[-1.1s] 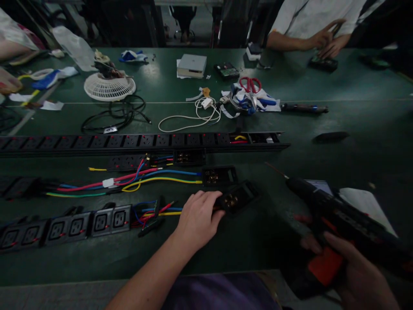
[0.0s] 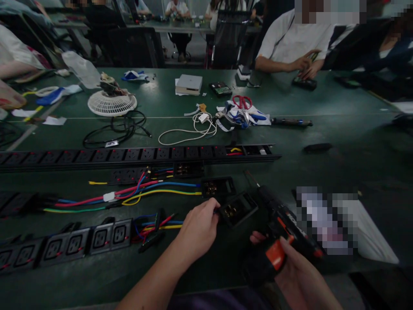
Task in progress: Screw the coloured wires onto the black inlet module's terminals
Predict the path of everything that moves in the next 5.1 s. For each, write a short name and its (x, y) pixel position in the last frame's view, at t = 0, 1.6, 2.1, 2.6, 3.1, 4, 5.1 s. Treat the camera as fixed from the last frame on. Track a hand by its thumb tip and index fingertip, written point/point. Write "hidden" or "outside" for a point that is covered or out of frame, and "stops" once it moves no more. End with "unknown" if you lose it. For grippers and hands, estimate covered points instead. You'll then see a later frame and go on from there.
black and orange cordless drill: (286, 228) hidden (280, 217) stops
black inlet module: (237, 209) (238, 212) (236, 221) (235, 221) (236, 225) (234, 224) (232, 225)
left hand: (215, 214)/(221, 213) (216, 217)/(221, 217) (219, 218)/(219, 220) (217, 217)/(219, 219) (218, 224)/(222, 220) (218, 216)/(219, 221) (224, 216)/(221, 217)

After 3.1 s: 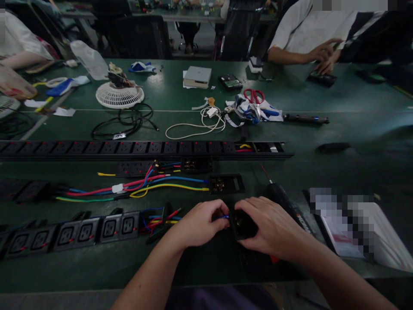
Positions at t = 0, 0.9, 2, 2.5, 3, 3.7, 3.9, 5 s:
black inlet module: (244, 223) (242, 222) (240, 223) (236, 219) (234, 216) (235, 216) (237, 214) (230, 213)
bunch of blue, yellow and red wires: (174, 220) (175, 220) (182, 220) (183, 219) (183, 218) (183, 218) (180, 219) (179, 219)
left hand: (225, 222)/(230, 218) (226, 214)/(227, 218) (232, 214)/(228, 214) (233, 213)/(231, 211) (232, 211)/(229, 207) (229, 210)/(230, 203) (227, 209)/(229, 203) (226, 210)/(227, 206)
right hand: (243, 233)/(237, 213) (232, 239)/(236, 214) (237, 225)/(237, 217) (232, 234)/(234, 214) (231, 230)/(234, 210) (232, 235)/(232, 207) (230, 224)/(233, 210) (238, 215)/(230, 212)

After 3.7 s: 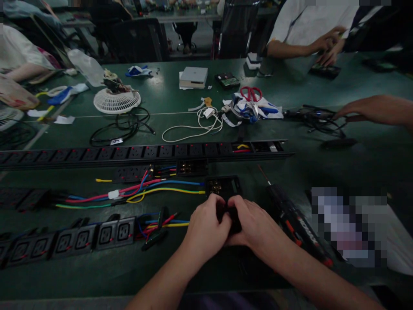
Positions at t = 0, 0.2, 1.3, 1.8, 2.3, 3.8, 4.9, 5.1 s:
black inlet module: (233, 220) (234, 218) (227, 216) hidden hidden (227, 217) (245, 221) (245, 220)
bunch of blue, yellow and red wires: (179, 223) (176, 224) (175, 224) (174, 224) (174, 224) (166, 223) (180, 224) (182, 224)
left hand: (226, 213)/(227, 206) (224, 213)/(226, 206) (222, 214)/(224, 210) (220, 215)/(224, 210) (220, 217)/(224, 208) (205, 210)/(208, 207) (232, 216)/(233, 218) (231, 215)/(232, 215)
right hand: (230, 239)/(229, 210) (228, 228)/(231, 213) (236, 219)/(227, 215) (234, 218)/(226, 216) unknown

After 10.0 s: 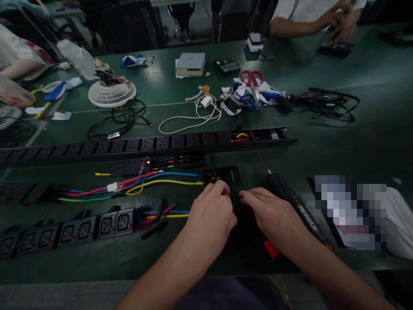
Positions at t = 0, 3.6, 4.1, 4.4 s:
bunch of blue, yellow and red wires: (181, 214) (200, 209) (203, 207) (173, 211)
left hand: (227, 207)/(229, 211) (198, 200)/(201, 200) (210, 211)/(209, 198) (211, 211)/(214, 208)

